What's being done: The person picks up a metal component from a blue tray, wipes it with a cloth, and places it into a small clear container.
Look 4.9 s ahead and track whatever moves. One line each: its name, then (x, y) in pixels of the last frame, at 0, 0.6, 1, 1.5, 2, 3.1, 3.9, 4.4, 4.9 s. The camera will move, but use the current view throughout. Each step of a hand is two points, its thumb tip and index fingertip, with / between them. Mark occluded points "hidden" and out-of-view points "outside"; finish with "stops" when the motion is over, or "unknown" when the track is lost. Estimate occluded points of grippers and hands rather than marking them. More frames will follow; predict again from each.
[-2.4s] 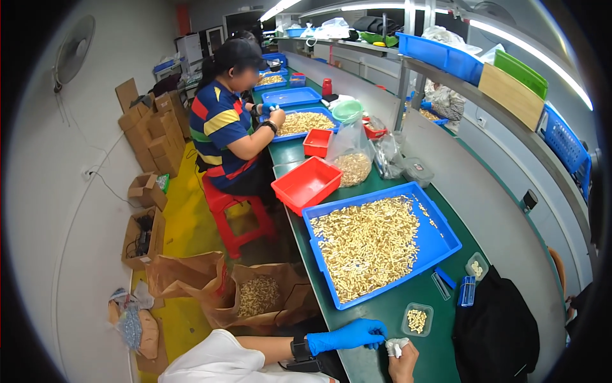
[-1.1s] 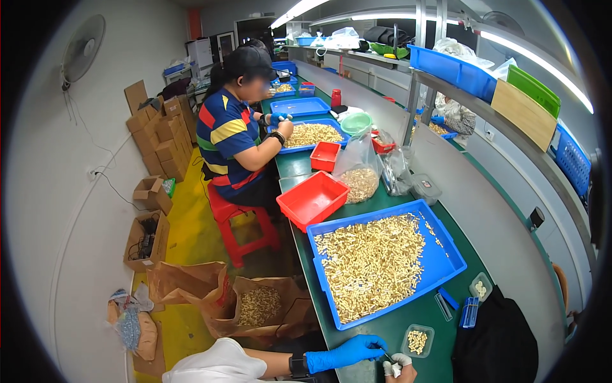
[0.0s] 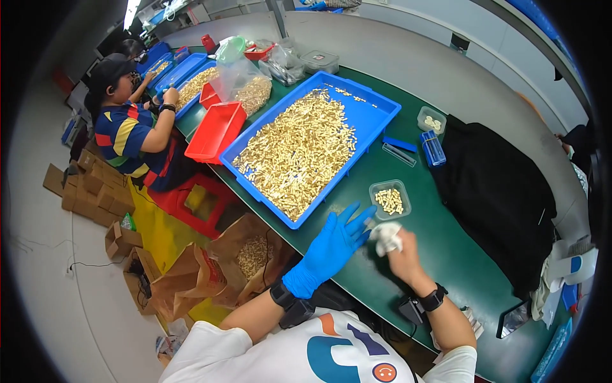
white cloth: (385, 237) (386, 235) (391, 252) (397, 231) (405, 224) (380, 246) stops
small brass component: hidden (377, 219) (379, 240) (385, 220) hidden hidden hidden hidden hidden
left hand: (335, 213)/(363, 207) (355, 218)/(373, 204) (375, 234)/(383, 220) (355, 219)/(369, 207) (362, 215)/(373, 199) (300, 196)/(302, 188) (353, 234)/(356, 231) stops
right hand: (380, 242)/(374, 233) (389, 228)/(385, 233) (377, 250)/(377, 244) (389, 235)/(392, 225) (396, 223)/(397, 221) (372, 248)/(374, 241) (371, 245)/(373, 236) stops

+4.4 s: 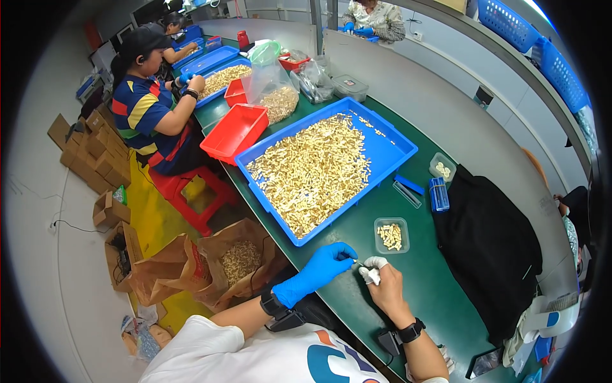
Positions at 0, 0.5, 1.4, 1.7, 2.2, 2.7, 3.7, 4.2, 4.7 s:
white cloth: (372, 272) (372, 273) (385, 269) (380, 267) (373, 275) (365, 276) (373, 273) (368, 276) (366, 276)
small brass component: (355, 260) (355, 262) hidden hidden (359, 260) (353, 262) (351, 254) (347, 265) (342, 263)
left hand: (352, 262)/(354, 258) (354, 263)/(357, 258) (343, 241)/(366, 240) (339, 238)/(363, 241) (360, 267)/(364, 249) (337, 240)/(361, 241) (351, 256)/(358, 246) (344, 267)/(348, 262) (345, 269)/(347, 262)
right hand: (365, 271)/(369, 265) (365, 273)/(369, 264) (376, 263)/(371, 270) (377, 262)/(369, 268) (367, 270)/(361, 276) (368, 275)/(369, 265) (364, 271)/(364, 269) (360, 276)/(363, 267) (359, 277)/(362, 269)

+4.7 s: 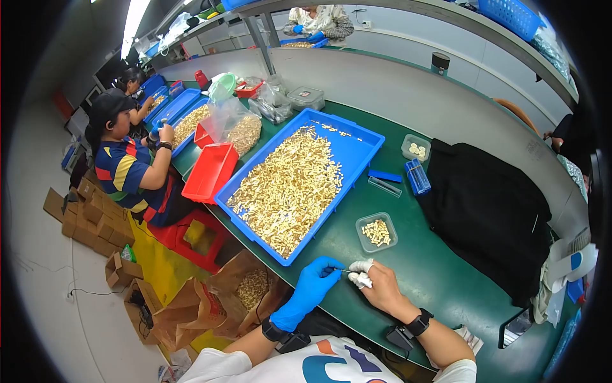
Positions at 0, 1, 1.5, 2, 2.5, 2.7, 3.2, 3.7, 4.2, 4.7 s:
white cloth: (361, 276) (366, 277) (376, 265) (368, 272) (378, 257) (388, 248) (385, 251) (361, 276) stops
thin metal pin tool: (344, 270) (352, 271) (366, 255) (355, 268) hidden hidden hidden (350, 271) (350, 271) (344, 272)
small brass component: (335, 269) (347, 268) (361, 252) (349, 264) (363, 244) hidden hidden hidden hidden hidden
left hand: (339, 274)/(340, 267) (324, 257)/(347, 249) unknown
right hand: (354, 279)/(355, 271) (360, 274)/(358, 272) (360, 279)/(355, 281) (358, 275)/(357, 276) (371, 260)/(377, 256) (375, 259)/(382, 256) (385, 253)/(392, 253) (358, 280)/(366, 277) (358, 280)/(356, 271) (354, 279)/(355, 270)

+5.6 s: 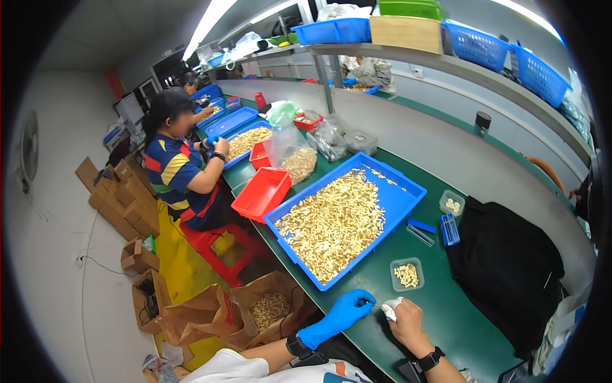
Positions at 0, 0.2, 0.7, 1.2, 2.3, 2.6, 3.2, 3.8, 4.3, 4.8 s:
white cloth: (390, 309) (389, 308) (393, 308) (391, 307) (389, 314) (405, 302) (391, 310) stops
small brass component: (369, 302) (369, 301) (374, 304) (373, 300) (371, 309) (394, 291) (389, 292) (384, 294) (383, 292) (376, 297)
left hand: (370, 304)/(372, 300) (371, 303)/(372, 299) (373, 305)/(375, 303) (374, 302)/(376, 296) (359, 280)/(389, 278) (361, 282)/(385, 281) (377, 300)/(385, 293) (369, 290)/(385, 283) (373, 297)/(381, 287) (372, 298)/(375, 293)
right hand: (384, 312)/(385, 306) (382, 310)/(385, 304) (384, 311)/(388, 305) (387, 306)/(390, 303) (398, 301)/(396, 301) (397, 300)/(393, 302) (385, 306)/(383, 311) (397, 300)/(395, 299) (392, 301)/(389, 305) (382, 307)/(383, 309)

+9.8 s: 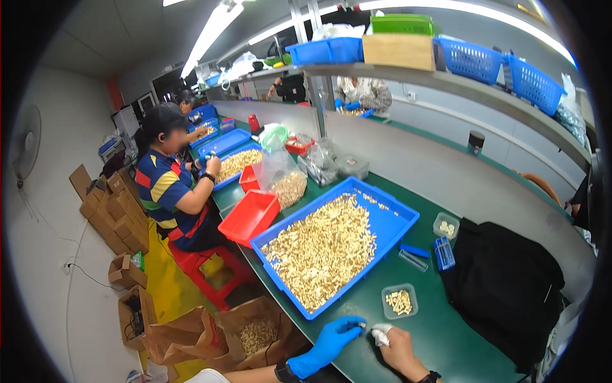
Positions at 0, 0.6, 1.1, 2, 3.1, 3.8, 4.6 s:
white cloth: (381, 335) (373, 346) (378, 341) (365, 351) (383, 326) (375, 333) (376, 333)
thin metal pin tool: (369, 328) (361, 340) (368, 333) (353, 343) (379, 312) (363, 324) (365, 322)
small brass component: (362, 325) (356, 337) (364, 329) (349, 341) (380, 304) hidden hidden
left hand: (359, 328)/(362, 318) (341, 313)/(366, 309) (336, 311)/(363, 310) (356, 328)/(362, 312) (355, 301)/(371, 297) (373, 287)/(373, 282) (324, 295)/(326, 289)
right hand: (377, 333)/(378, 328) (371, 342)/(368, 339) (376, 339)/(372, 337) (362, 347)/(365, 341) (386, 325)/(384, 326) (369, 330)/(372, 331) (369, 334)/(371, 325)

